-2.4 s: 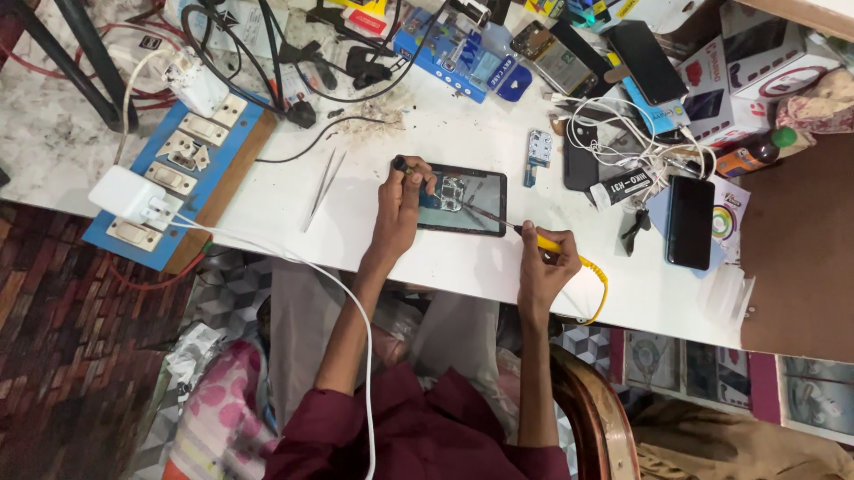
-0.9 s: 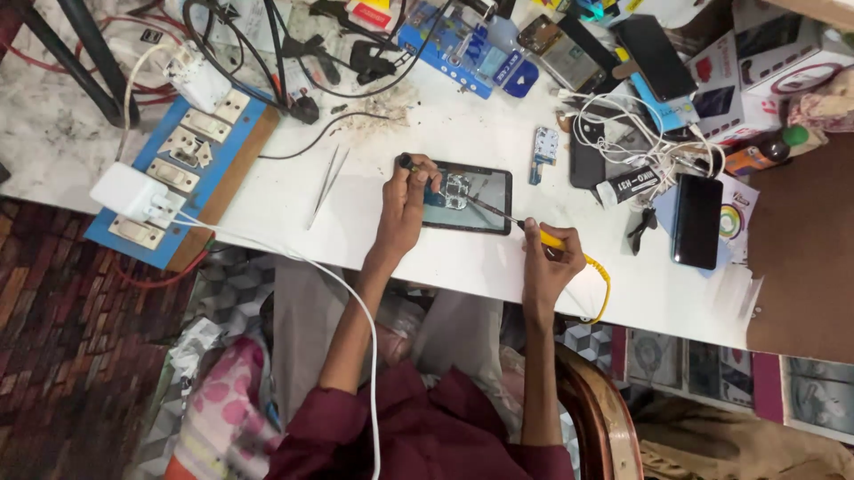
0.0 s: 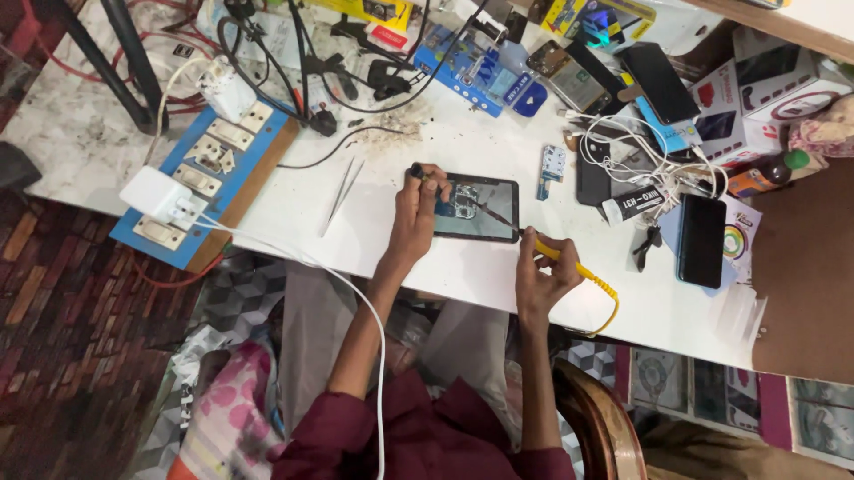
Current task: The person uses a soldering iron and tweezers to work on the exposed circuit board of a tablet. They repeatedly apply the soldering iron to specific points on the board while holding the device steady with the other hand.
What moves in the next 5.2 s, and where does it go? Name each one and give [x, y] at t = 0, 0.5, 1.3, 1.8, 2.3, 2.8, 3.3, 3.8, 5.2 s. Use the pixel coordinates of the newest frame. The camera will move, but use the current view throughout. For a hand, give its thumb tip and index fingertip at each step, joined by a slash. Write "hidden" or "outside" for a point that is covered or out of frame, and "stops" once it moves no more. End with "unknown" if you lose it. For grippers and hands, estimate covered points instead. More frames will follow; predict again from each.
small black and green screwdriver: [424, 179] [426, 166] [424, 168] [429, 171] [359, 178] [373, 174] [366, 175] [425, 170] [421, 171]
left hand: [431, 177]/[442, 176] [427, 164]/[443, 166] [430, 167]/[443, 164] [432, 170]/[441, 175] [358, 171]/[370, 175] [370, 166]/[385, 169] [366, 170]/[380, 177] [427, 169]/[440, 175] [428, 170]/[439, 178]

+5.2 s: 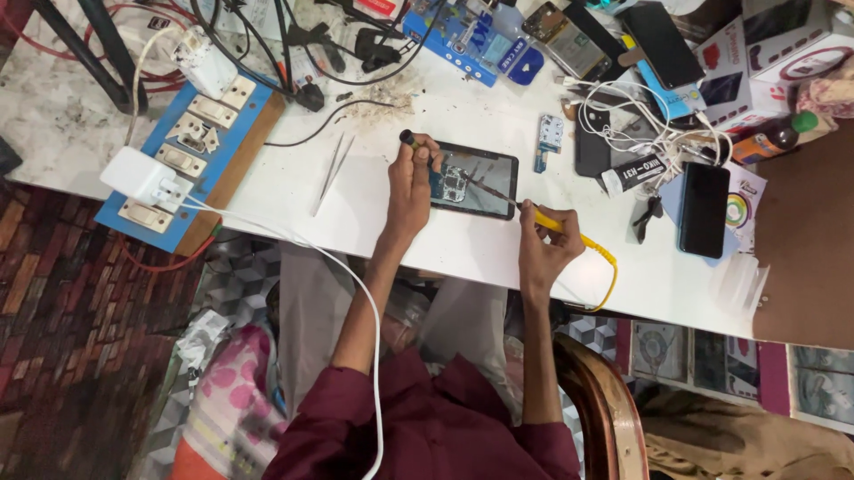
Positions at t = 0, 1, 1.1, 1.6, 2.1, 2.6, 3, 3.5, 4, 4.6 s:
yellow soldering iron: [544, 220] [543, 222] [543, 221] [543, 223] [542, 226] [534, 229] stops
right hand: [528, 205]/[537, 214] [529, 207]/[539, 219] [529, 205]/[539, 217] [529, 208]/[539, 219] [527, 208]/[537, 221] [520, 212]/[531, 227] [511, 212]/[523, 221] [523, 212]/[535, 227] [521, 212]/[534, 226] [513, 212]/[527, 223]

